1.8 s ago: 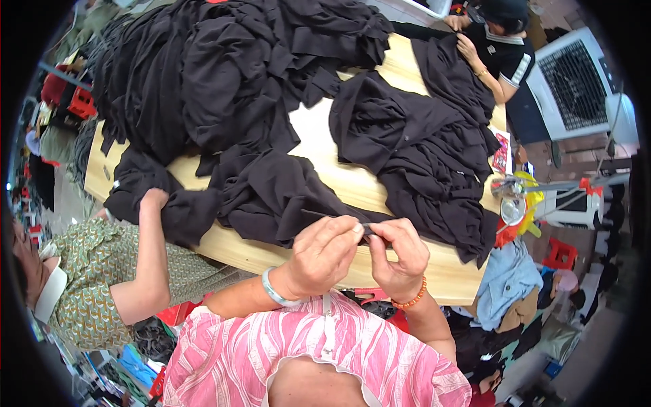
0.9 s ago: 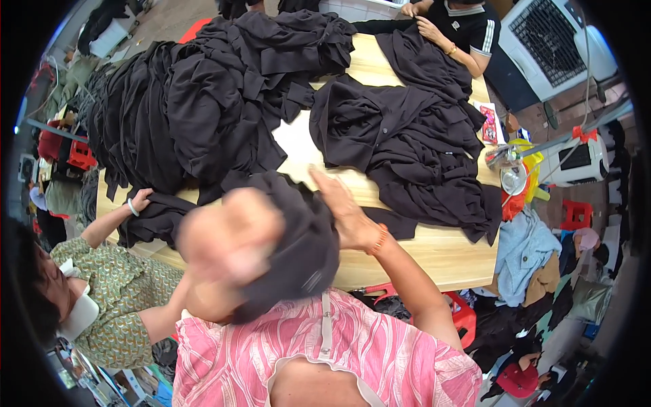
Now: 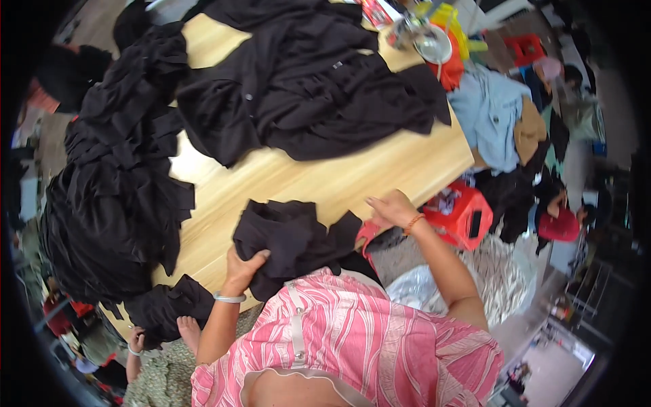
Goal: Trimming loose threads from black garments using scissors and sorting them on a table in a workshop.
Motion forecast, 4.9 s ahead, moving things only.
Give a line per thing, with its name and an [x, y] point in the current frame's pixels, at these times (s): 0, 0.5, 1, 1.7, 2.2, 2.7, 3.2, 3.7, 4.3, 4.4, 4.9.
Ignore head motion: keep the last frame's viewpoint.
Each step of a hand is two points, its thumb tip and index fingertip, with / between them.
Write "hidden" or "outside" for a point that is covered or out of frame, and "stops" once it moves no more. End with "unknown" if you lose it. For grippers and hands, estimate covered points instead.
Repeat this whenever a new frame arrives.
black garment with label: [290, 244] [287, 245] [133, 52] hidden hidden hidden hidden hidden hidden hidden hidden
red air blow gun with metal nozzle: [368, 232] [364, 243] [369, 217] [420, 127] [398, 113] [542, 140] [299, 177] [353, 150] [385, 139] [401, 131] [394, 127]
black buttoned garment: [234, 102] [234, 102] [234, 102] [267, 106] [264, 151] [267, 158] [226, 175] stops
black buttoned garment: [351, 110] [351, 110] [351, 110] [358, 131] [345, 158] [437, 148] [284, 199] [280, 217] [275, 221] [276, 219] [292, 206]
right hand: [361, 207]/[371, 223] [347, 235]/[352, 247] [359, 221]/[356, 226] [398, 118]/[417, 135] [380, 126]/[388, 124] [488, 155]/[498, 135] [296, 202]/[293, 184] [345, 175]/[350, 155] [383, 173]/[364, 149] [394, 160]/[372, 138] [380, 155]/[380, 149]

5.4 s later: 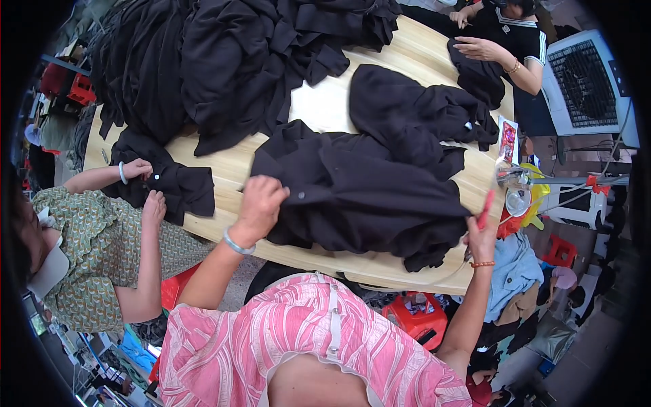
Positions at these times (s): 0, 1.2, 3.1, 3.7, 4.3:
red air blow gun with metal nozzle: [485, 212] [379, 263] [413, 223] [409, 242] [437, 229]
black buttoned garment: [361, 201] [360, 205] [344, 202] [353, 207] [355, 216]
left hand: [276, 205]/[286, 195] [313, 221]/[310, 212] [331, 119]/[328, 118] [345, 202]/[317, 175] [304, 259]/[304, 258]
right hand: [468, 220]/[471, 227] [380, 272]/[383, 261] [402, 229]/[401, 212] [401, 251]/[401, 243] [425, 233]/[424, 222]

